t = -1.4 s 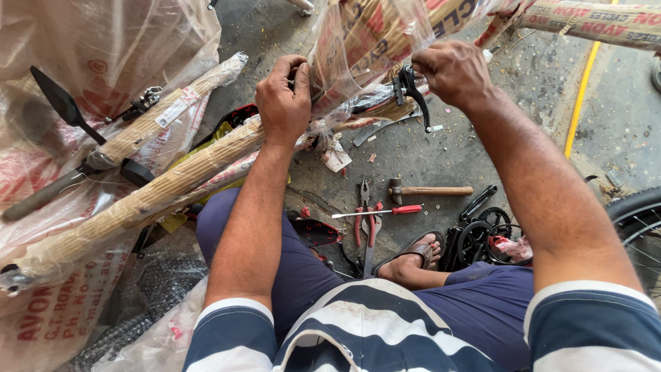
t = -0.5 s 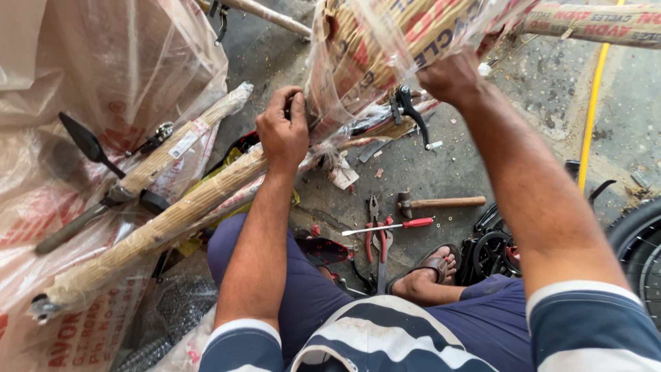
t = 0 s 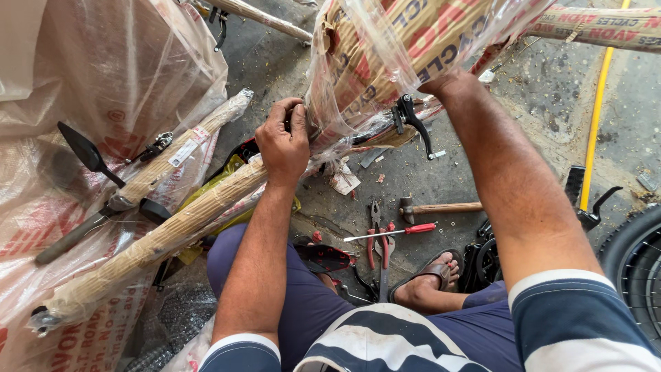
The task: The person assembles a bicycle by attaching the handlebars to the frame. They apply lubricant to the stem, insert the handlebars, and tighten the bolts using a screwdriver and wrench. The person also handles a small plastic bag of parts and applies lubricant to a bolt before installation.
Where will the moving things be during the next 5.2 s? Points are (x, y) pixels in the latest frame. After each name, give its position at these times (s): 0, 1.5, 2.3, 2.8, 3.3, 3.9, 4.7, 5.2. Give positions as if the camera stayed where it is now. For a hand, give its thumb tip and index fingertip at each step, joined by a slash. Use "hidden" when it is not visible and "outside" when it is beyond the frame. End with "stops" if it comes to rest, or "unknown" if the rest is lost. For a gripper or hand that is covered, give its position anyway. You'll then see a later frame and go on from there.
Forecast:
bicycle frame wrapped in cardboard and plastic: (367, 72) (362, 78) (360, 86) (347, 108) (347, 94) (355, 71) (358, 72) (388, 124)
left hand: (299, 105)/(299, 102) (295, 104)/(295, 99) (293, 105)/(293, 100) (290, 108)/(292, 102) (288, 102)/(291, 98) (289, 103)/(291, 98) (296, 102)/(296, 96) (328, 113)/(332, 111)

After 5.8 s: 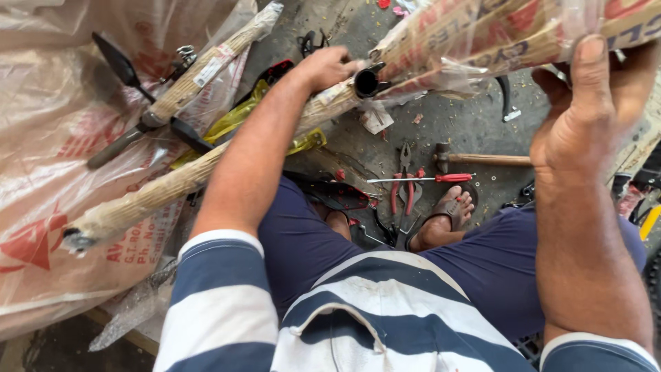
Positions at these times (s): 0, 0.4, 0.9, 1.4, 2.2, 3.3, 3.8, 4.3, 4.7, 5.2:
bicycle frame wrapped in cardboard and plastic: (444, 52) (407, 39) (393, 25) (318, 24) (326, 58) (322, 69) (347, 71) (335, 98) stops
small clear plastic bag: hidden hidden hidden hidden hidden hidden outside (434, 197) (445, 189) (453, 185)
left hand: (362, 64)/(350, 64) (327, 31)/(336, 13) (271, 24)/(266, 13) (240, 44)/(230, 7) (299, 85)/(286, 58) (292, 63)/(277, 35) (341, 103)/(308, 73) (428, 206)/(437, 174) (431, 203)/(440, 162) (440, 212)/(445, 182)
right hand: (590, 53)/(633, 11) (539, 80)/(524, 37) (386, 78)/(396, 66) (528, 302)/(532, 304) (526, 259)/(563, 261) (514, 272)/(556, 275) outside (432, 231)/(455, 198) (441, 218)/(466, 186) (460, 209)/(463, 199)

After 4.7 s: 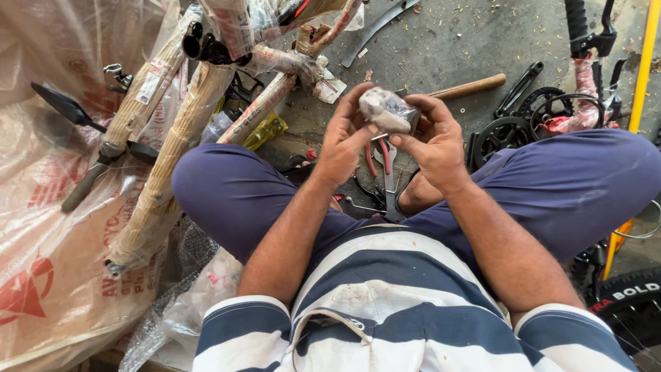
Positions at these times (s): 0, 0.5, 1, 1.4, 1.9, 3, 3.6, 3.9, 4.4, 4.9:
small clear plastic bag: (387, 110) (395, 104) (401, 111) (395, 117) (388, 118) (383, 130) (386, 125) (390, 126) (382, 124) (382, 117)
left hand: (378, 127)/(372, 84) (391, 135)/(383, 101) (387, 131)/(389, 107) (380, 124)/(379, 109) (358, 105)/(367, 106) (376, 122)/(373, 104) (383, 129)/(385, 127) (381, 125)/(383, 124) (377, 124)/(379, 123) (358, 110)/(358, 110)
right hand: (394, 140)/(407, 100) (411, 126)/(413, 118) (388, 143)/(409, 90) (380, 143)/(398, 112) (407, 116)/(402, 99) (403, 114)/(406, 114) (409, 107)/(412, 106) (396, 118)/(408, 124) (382, 132)/(396, 119) (415, 132)/(415, 126)

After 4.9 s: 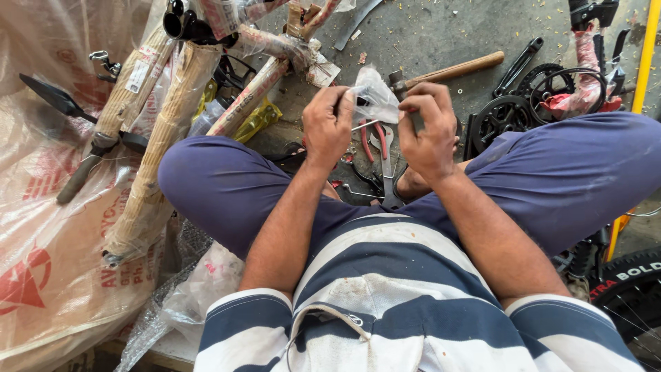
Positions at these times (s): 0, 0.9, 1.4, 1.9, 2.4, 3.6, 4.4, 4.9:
small clear plastic bag: (374, 98) (397, 102) (399, 105) (410, 88) (431, 87) (374, 99) (346, 126) (364, 123)
left hand: (349, 92)/(349, 92) (363, 89)/(375, 73) (361, 96)/(383, 78) (392, 97)/(389, 85) (409, 93)/(416, 86) (336, 95)/(340, 92) (294, 109)/(310, 100) (361, 126)/(349, 101)
right hand: (409, 113)/(409, 107) (379, 123)/(386, 102) (385, 108)/(378, 93) (414, 72)/(398, 67) (436, 74)/(424, 72) (484, 84)/(475, 79) (490, 49)/(469, 54) (360, 138)/(351, 124)

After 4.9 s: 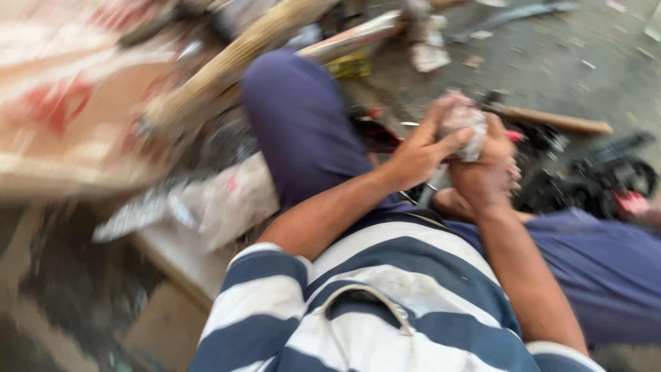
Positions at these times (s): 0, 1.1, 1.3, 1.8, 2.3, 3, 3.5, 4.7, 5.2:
black bolt: hidden hidden hidden hidden (551, 140) (470, 156) (475, 142) (462, 149) (471, 146)
left hand: (461, 127)/(462, 97) (179, 227)/(182, 216) (184, 209)/(179, 206) (188, 204)/(181, 202) unknown
right hand: (447, 139)/(449, 121) (587, 115)/(607, 100) outside (546, 143)/(553, 139) (543, 149)/(553, 142) (476, 159)/(478, 157) (483, 152)/(484, 144) (476, 148)/(460, 149) (509, 178)/(512, 177)

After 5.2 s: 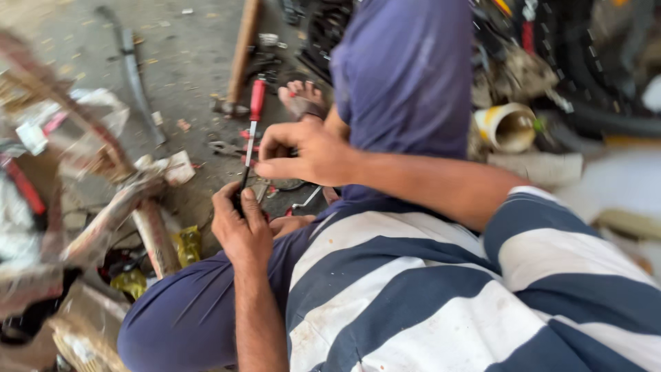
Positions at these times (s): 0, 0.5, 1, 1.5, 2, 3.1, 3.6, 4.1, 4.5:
black bolt: (242, 186) (224, 188) (232, 165) (229, 152) (229, 162) (232, 163) (228, 164) (227, 167) (221, 171)
dark oil bottle with green cap: (553, 134) (544, 140) (533, 113) (517, 107) outside (268, 152) (266, 154) (257, 156) (259, 157)
left hand: (246, 189)/(239, 183) (228, 193)/(217, 190) (243, 166)/(226, 164) (239, 149)/(216, 154) (240, 159)/(217, 164) (244, 169)/(220, 174) (240, 167)/(219, 174) (234, 166)/(216, 168) (223, 167)/(217, 169)
right hand: (266, 173)/(268, 163) (519, 155)/(537, 142) (506, 107)/(534, 93) (523, 93)/(560, 81) (477, 24)/outside (308, 126)/(273, 106) (303, 126)/(269, 105) (297, 130)/(262, 109) (295, 129)/(263, 108)

